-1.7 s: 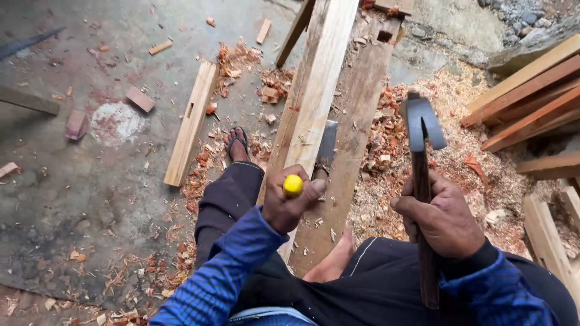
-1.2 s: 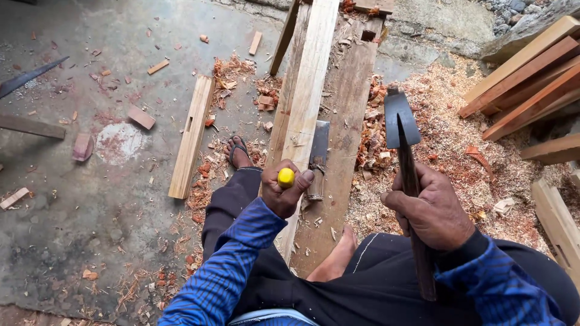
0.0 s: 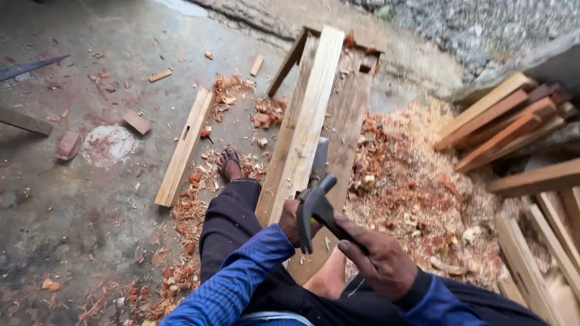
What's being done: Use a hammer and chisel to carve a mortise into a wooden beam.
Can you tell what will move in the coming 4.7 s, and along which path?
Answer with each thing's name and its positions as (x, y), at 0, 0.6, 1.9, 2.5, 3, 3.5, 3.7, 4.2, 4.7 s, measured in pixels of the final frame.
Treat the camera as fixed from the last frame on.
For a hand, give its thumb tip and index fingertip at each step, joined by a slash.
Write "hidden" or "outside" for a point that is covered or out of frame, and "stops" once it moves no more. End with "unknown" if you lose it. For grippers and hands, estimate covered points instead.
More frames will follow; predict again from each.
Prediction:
claw hammer with dark handle: (332, 223) (355, 211) (365, 208) (418, 190) (400, 195) (389, 195) (384, 199) (388, 201) (388, 163)
yellow-handled chisel: (311, 223) (304, 201) (295, 238) (298, 146) (300, 144) (315, 153) (303, 139) (316, 147) (326, 147)
left hand: (325, 217)/(320, 217) (324, 206)/(312, 205) (319, 238)/(304, 234) (319, 142)/(307, 153) (323, 144)/(308, 155) (324, 139)/(318, 161) (324, 132)/(309, 144) (338, 149)/(334, 150) (344, 149)/(332, 154)
right hand: (340, 243)/(334, 213) (362, 238)/(359, 205) (360, 225)/(352, 212) (412, 200)/(397, 200) (392, 202)/(382, 202) (381, 202)/(370, 204) (376, 204)/(367, 207) (377, 207)/(372, 210) (368, 178)/(377, 174)

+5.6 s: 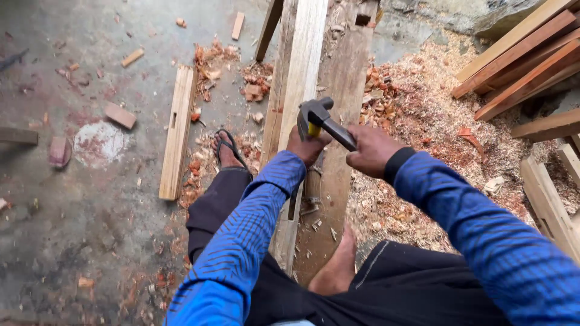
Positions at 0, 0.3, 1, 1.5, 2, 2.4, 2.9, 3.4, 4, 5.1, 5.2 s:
claw hammer with dark handle: (337, 132) (384, 89) (359, 99) (363, 111) (373, 161) (373, 163) (370, 121) (337, 141) (389, 79) (368, 184) (375, 187)
yellow-handled chisel: (313, 130) (314, 135) (305, 134) (303, 138) (290, 202) (304, 149) (315, 133) (310, 137) (313, 138) (306, 236) (302, 216)
left hand: (332, 138)/(322, 134) (331, 138)/(321, 144) (324, 142)/(317, 146) (321, 141)/(313, 145) (320, 211)/(304, 216) (328, 148)/(314, 158) (333, 136)/(323, 142) (326, 137)/(321, 137) (326, 141)/(318, 144) (328, 216)/(317, 219) (324, 208)/(311, 215)
right hand: (349, 155)/(350, 143) (374, 110)/(375, 106) (362, 128)/(361, 121) (353, 139)/(357, 130) (371, 196)/(368, 183) (365, 195)/(361, 178) (358, 151)/(359, 136) (349, 165)/(350, 155) (369, 117)/(373, 109) (364, 214)/(370, 206) (367, 217)/(372, 210)

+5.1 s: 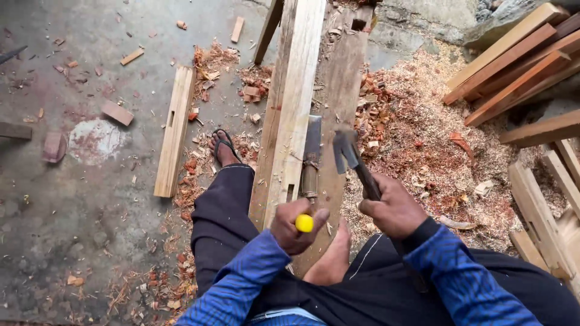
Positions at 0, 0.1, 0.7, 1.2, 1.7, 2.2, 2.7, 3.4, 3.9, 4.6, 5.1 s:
claw hammer with dark handle: (364, 176) (370, 178) (369, 186) (365, 194) (380, 225) (330, 236) (346, 209) (358, 209) (355, 232) (353, 217) (343, 231)
yellow-handled chisel: (304, 224) (299, 204) (292, 165) (293, 180) (308, 223) (306, 196) (304, 172) (311, 191) (304, 205) (303, 210) (292, 205)
left hand: (325, 205)/(314, 208) (321, 197)/(308, 204) (316, 162)/(304, 173) (318, 178)/(304, 187) (330, 219)/(313, 220) (316, 235)/(316, 227) (317, 171)/(312, 170) (333, 204)/(318, 201) (326, 223)/(305, 211) (329, 224)/(324, 220) (313, 219)/(314, 208)
right hand: (359, 204)/(365, 197) (362, 207)/(368, 200) (354, 208)/(360, 202) (350, 215)/(349, 203) (384, 250)/(367, 231) (332, 253)/(353, 246) (348, 224)/(341, 219) (362, 226)/(341, 216) (357, 253)/(355, 243) (355, 236)/(346, 224) (342, 250)/(345, 241)

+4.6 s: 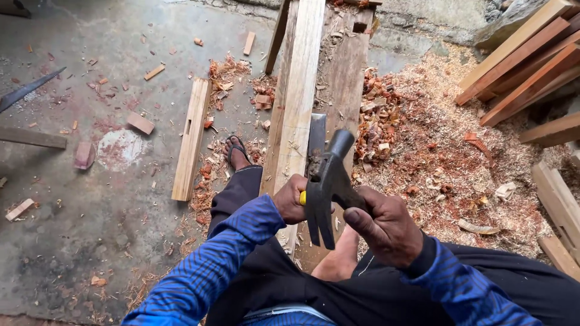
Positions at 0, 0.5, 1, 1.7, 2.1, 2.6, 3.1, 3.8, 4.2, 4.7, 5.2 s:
claw hammer with dark handle: (349, 197) (339, 212) (336, 198) (324, 216) (338, 203) (374, 206) (344, 189) (335, 195) (344, 176) (365, 137) (343, 95)
yellow-handled chisel: (304, 198) (294, 195) hidden hidden (291, 164) (307, 178) (302, 181) (312, 222) (309, 132) (314, 128) (314, 126)
left hand: (330, 211)/(324, 208) (314, 208)/(315, 198) (326, 208)/(324, 198) (312, 221)/(310, 207) (310, 158)/(299, 165) (330, 191)/(312, 187) (330, 193)/(329, 188) (330, 227)/(318, 213) (320, 137)/(321, 131) (333, 130)/(323, 137) (332, 129)/(327, 127)
right hand: (350, 214)/(343, 207) (338, 227)/(342, 223) (336, 213)/(342, 219) (323, 230)/(340, 232) (335, 219)/(348, 222) (369, 223)/(350, 197) (341, 203)/(336, 199) (331, 207)/(341, 212) (343, 188)/(346, 200) (363, 146)/(360, 164) (349, 108)/(352, 130)

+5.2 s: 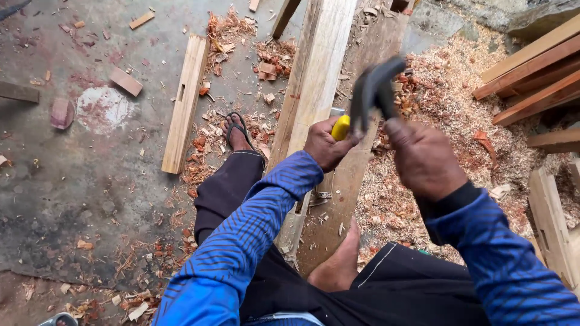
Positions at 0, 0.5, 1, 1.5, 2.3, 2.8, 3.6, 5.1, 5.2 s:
claw hammer with dark handle: (388, 109) (440, 52) (396, 129) (472, 64) (370, 117) (384, 113) (413, 190) (401, 63) (351, 140)
yellow-handled chisel: (340, 129) (341, 124) (341, 138) (336, 129) (334, 135) (334, 139) (311, 139) (323, 129) (323, 130)
left hand: (361, 137)/(354, 133) (360, 134)/(347, 137) (364, 148)/(348, 154) (358, 137)/(346, 142) (354, 148)/(345, 152) (353, 148)/(344, 150) (343, 133)/(330, 149) (342, 132)/(336, 137) (340, 135)/(333, 133)
right hand: (394, 127)/(390, 149) (413, 76)/(411, 114) (378, 159)/(389, 153) (432, 88)/(447, 92) (380, 148)/(382, 137) (368, 146)/(364, 134) (392, 217)/(402, 210) (376, 113)/(384, 105) (362, 162)/(366, 157)

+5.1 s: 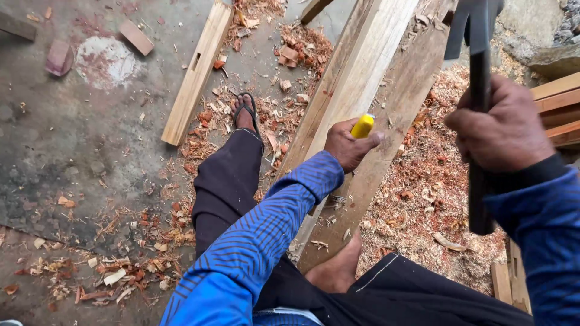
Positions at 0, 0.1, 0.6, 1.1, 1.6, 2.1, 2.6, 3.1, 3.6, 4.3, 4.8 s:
claw hammer with dark handle: (479, 81) (394, 147) (491, 118) (392, 143) (399, 127) (444, 89) (436, 105) (394, 142) (447, 100) (390, 171) (452, 219)
yellow-handled chisel: (362, 128) (363, 129) (371, 140) (365, 136) (360, 133) (359, 131) (355, 139) (351, 142) (354, 137) (351, 148) (344, 171)
left hand: (383, 136)/(372, 138) (380, 139)/(370, 134) (393, 154)/(381, 155) (384, 143)/(374, 134) (377, 140)/(369, 134) (376, 141)/(367, 140) (375, 158)/(363, 158) (372, 149)/(360, 151) (371, 148)/(364, 148) (366, 160)/(360, 158) (369, 175)/(352, 181)
right hand: (435, 127)/(444, 121) (401, 171)/(406, 167) (453, 144)/(467, 143) (400, 176)/(399, 166) (408, 160)/(411, 151) (432, 127)/(442, 122) (420, 147)/(430, 141) (400, 173)/(402, 167) (435, 134)/(444, 129) (384, 200)/(393, 195) (422, 230)/(432, 230)

